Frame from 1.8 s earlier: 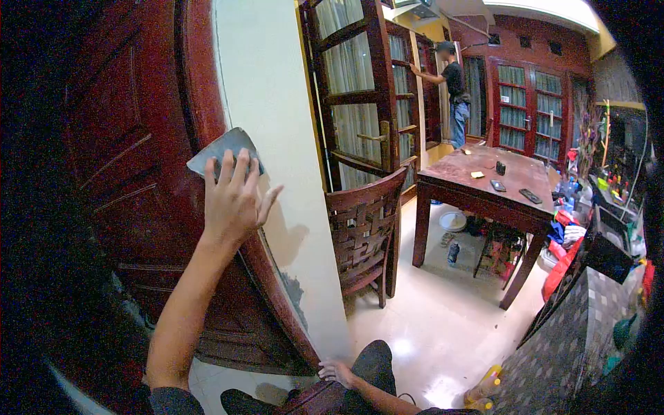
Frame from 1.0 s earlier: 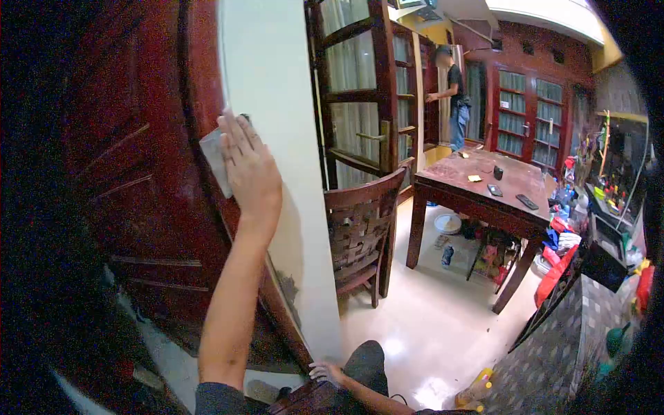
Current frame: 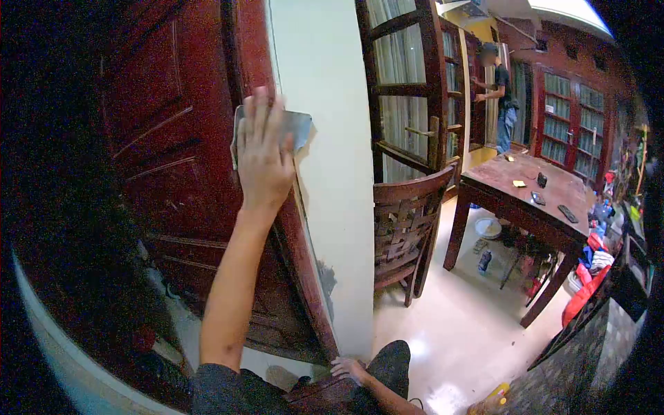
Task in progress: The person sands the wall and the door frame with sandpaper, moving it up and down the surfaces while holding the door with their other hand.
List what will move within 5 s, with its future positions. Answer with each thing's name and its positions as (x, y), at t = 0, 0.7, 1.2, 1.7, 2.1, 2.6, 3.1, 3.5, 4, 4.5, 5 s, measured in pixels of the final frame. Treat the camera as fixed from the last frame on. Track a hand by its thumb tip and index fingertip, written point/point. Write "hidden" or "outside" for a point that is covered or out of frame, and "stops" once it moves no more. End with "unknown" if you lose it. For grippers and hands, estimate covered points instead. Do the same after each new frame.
gray folded sandpaper: (273, 132) (264, 87) (258, 47) (256, 50) (262, 76) (268, 100) (271, 100) (270, 84) (268, 79) (263, 83) (278, 133)
left hand: (288, 133)/(277, 95) (276, 86)/(225, 70) (271, 44)/(218, 32) (277, 53)/(220, 44) (278, 79)/(226, 62) (281, 115)/(233, 90) (286, 108)/(238, 64) (287, 87)/(247, 34) (283, 87)/(239, 47) (283, 101)/(271, 63) (291, 152)/(284, 114)

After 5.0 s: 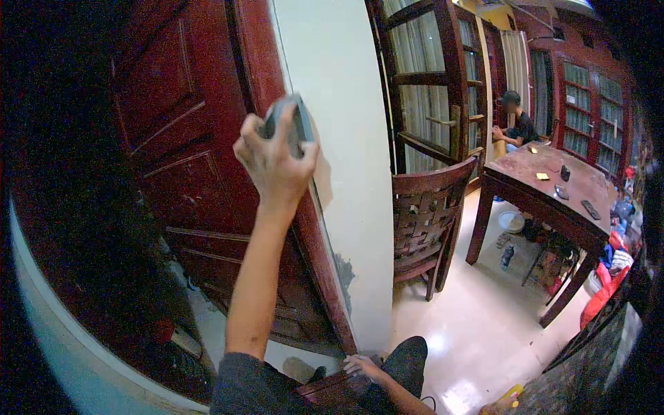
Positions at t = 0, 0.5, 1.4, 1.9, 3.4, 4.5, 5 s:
gray folded sandpaper: (288, 124) (324, 293) (342, 334) (318, 178) (320, 243) (315, 185) (315, 177)
left hand: (303, 143)/(293, 104) (335, 301)/(327, 279) (290, 353)/(289, 351) (271, 368)/(276, 367) (295, 376)/(287, 369) (310, 372)/(305, 372) (313, 373)/(307, 370)
right hand: (349, 357)/(344, 362) (349, 355)/(345, 360) (341, 352)/(336, 334) (308, 203)/(310, 174) (315, 267)/(315, 239) (301, 216)/(306, 179) (302, 211)/(307, 172)

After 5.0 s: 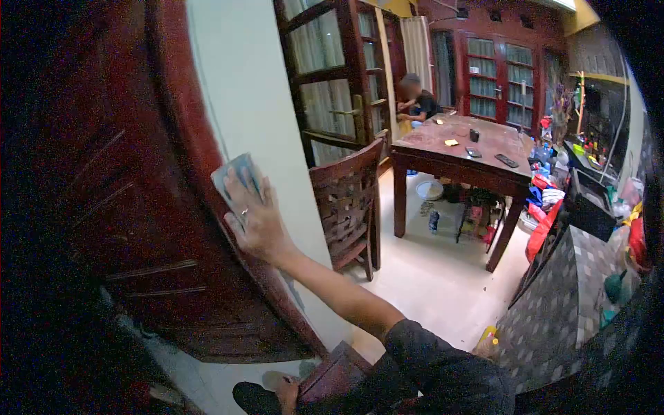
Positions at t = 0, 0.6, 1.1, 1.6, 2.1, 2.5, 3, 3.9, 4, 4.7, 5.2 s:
gray folded sandpaper: (239, 183) (248, 197) (232, 159) (241, 187) (241, 188) (240, 188) (249, 207) (251, 198) (246, 191) (248, 200) (289, 282)
left hand: (292, 379)/(285, 379) (300, 380)/(287, 376) (293, 381)/(289, 383) (304, 379)/(298, 378) (301, 378)/(295, 376) (303, 378)/(298, 378) (303, 380)/(297, 378) (303, 375)/(299, 375) (304, 376)/(300, 376) (303, 376)/(296, 375) (392, 396)/(396, 389)
right hand: (233, 217)/(231, 179) (243, 221)/(238, 190) (221, 188)/(218, 151) (233, 215)/(230, 180) unknown

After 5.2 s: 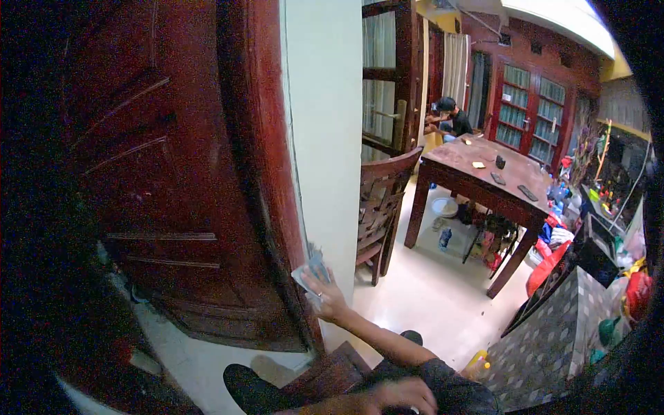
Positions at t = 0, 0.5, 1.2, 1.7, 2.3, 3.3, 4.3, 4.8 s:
gray folded sandpaper: (311, 276) (313, 274) (312, 273) (311, 273) (312, 273) (309, 265) (297, 188) (317, 218)
left hand: (411, 404)/(412, 398) outside outside outside outside (424, 414)/(428, 409) outside (288, 381)/(288, 383)
right hand: (307, 295)/(302, 274) (310, 298)/(304, 276) (311, 293)/(305, 274) (309, 294)/(303, 273) (311, 292)/(304, 273) (308, 287)/(302, 266) (288, 215)/(286, 185) (300, 241)/(306, 213)

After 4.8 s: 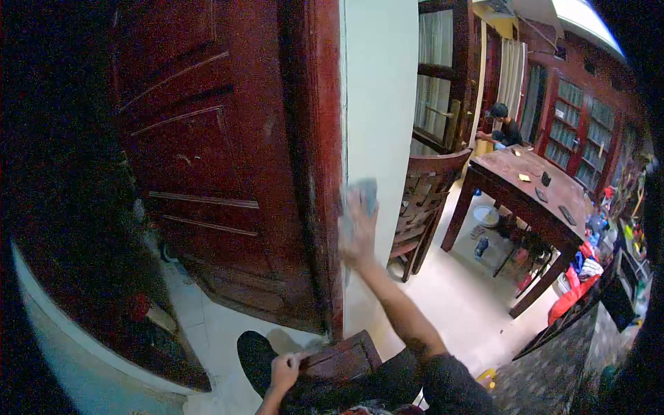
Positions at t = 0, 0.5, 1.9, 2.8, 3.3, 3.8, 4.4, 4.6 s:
gray folded sandpaper: (359, 201) (349, 236) (363, 236) (360, 151) (354, 247) (357, 180) (353, 167) (355, 176)
left hand: (298, 357)/(297, 359) (267, 359)/(267, 366) (270, 356)/(270, 363) stops
right hand: (340, 221)/(350, 195) (335, 250)/(340, 227) (337, 249)/(356, 226) (343, 173)/(346, 149) (343, 258)/(341, 242) (344, 198)/(341, 177) (339, 190)/(335, 170) (340, 199)/(336, 180)

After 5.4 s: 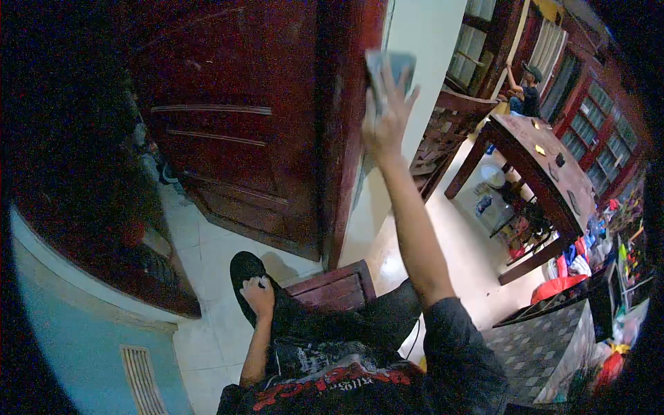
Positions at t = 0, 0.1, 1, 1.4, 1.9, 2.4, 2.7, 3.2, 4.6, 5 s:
gray folded sandpaper: (390, 75) (377, 130) (364, 226) (337, 233) (339, 245) (340, 243) (373, 165) (385, 86) outside (401, 1)
left hand: (264, 279)/(261, 282) (264, 280)/(262, 283) (293, 260)/(293, 262) (326, 233)/(321, 234) (327, 240)/(324, 238) (319, 238)/(316, 235) (274, 263)/(269, 265) (266, 277)/(262, 275) stops
right hand: (368, 96)/(372, 70) (357, 147)/(363, 124) (360, 234)/(368, 228) (333, 246)/(342, 229) (332, 250)/(344, 229) (338, 239)/(344, 232) (375, 167)/(378, 164) (375, 94)/(386, 80) outside (392, 2)/outside

